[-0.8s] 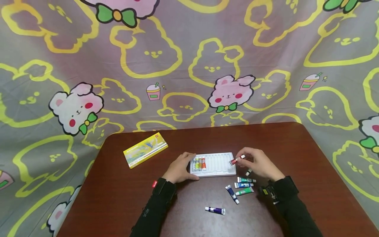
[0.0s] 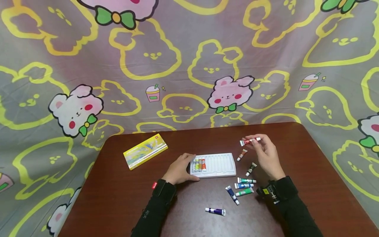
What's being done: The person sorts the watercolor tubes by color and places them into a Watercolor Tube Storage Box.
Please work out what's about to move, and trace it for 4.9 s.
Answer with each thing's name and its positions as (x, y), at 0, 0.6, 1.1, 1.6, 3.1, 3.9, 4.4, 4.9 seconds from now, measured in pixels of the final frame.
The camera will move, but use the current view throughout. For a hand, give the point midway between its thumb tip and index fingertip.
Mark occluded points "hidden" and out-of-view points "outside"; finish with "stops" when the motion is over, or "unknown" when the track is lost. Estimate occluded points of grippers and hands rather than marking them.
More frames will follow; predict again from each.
crimson red paint tube: (249, 141) (251, 141) (248, 141) (227, 150) (207, 164) stops
purple paint tube: (216, 211) (216, 211) (216, 211) (216, 211) (216, 211) (216, 211) (216, 211) (211, 201)
right hand: (240, 139) (240, 137) (235, 139) (216, 149) (197, 161) (202, 158) (201, 205) (201, 199)

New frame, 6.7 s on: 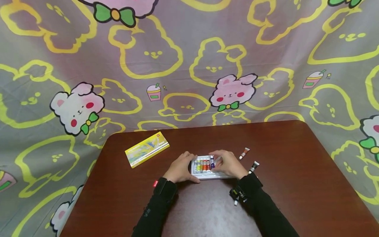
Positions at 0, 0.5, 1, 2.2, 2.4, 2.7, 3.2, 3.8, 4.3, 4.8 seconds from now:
dark blue paint tube: (239, 198) (239, 198) (239, 198) (239, 198) (238, 191) (236, 182) (231, 168) (240, 158) (248, 166) (249, 164)
right hand: (202, 161) (201, 162) (201, 162) (229, 189) (229, 190) (224, 183) (217, 163) (228, 158) (239, 160) (241, 178)

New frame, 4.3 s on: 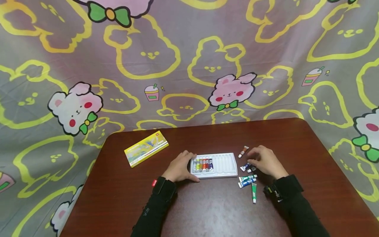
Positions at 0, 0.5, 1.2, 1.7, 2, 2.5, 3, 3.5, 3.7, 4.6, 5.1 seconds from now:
bright blue paint tube: (247, 182) (245, 181) (244, 164) (252, 152) (254, 150) (252, 143) (252, 143) (246, 146) (238, 149) (214, 163) (214, 163)
right hand: (238, 159) (239, 178) (235, 161) (238, 144) (240, 142) (239, 142) (239, 142) (234, 144) (226, 148) (203, 161) (203, 161)

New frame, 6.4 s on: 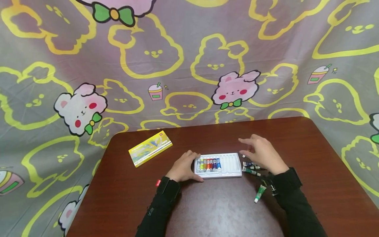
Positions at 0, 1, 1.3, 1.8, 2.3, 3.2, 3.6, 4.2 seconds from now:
dark blue paint tube: (251, 164) (251, 164) (250, 164) (252, 163) (252, 163) (250, 163) (251, 154) (261, 139)
right hand: (229, 148) (243, 172) (242, 165) (252, 159) (252, 161) (244, 160) (245, 153) (253, 135)

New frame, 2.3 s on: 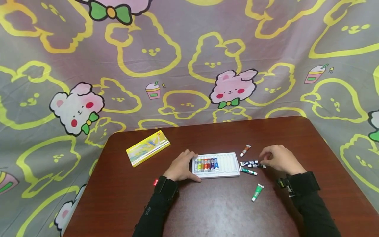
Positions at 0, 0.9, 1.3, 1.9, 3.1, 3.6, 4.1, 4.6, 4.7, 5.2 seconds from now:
dark blue paint tube: (249, 163) (248, 162) (249, 153) (259, 138) (258, 138) (246, 143) (219, 158) (219, 162) stops
right hand: (250, 160) (242, 160) (243, 153) (251, 134) (246, 134) (233, 143) (210, 157) (209, 161) stops

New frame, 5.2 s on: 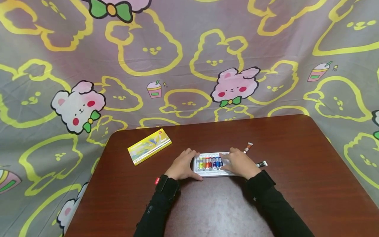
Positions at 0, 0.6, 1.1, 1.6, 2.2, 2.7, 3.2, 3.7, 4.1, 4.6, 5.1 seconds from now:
light green paint tube: (259, 191) (259, 191) (259, 191) (250, 184) (241, 164) (241, 153) (227, 159) (223, 162) stops
right hand: (211, 160) (242, 162) (245, 174) (242, 183) (229, 164) (229, 153) (216, 158) (212, 162) (213, 161) (212, 160) (233, 151)

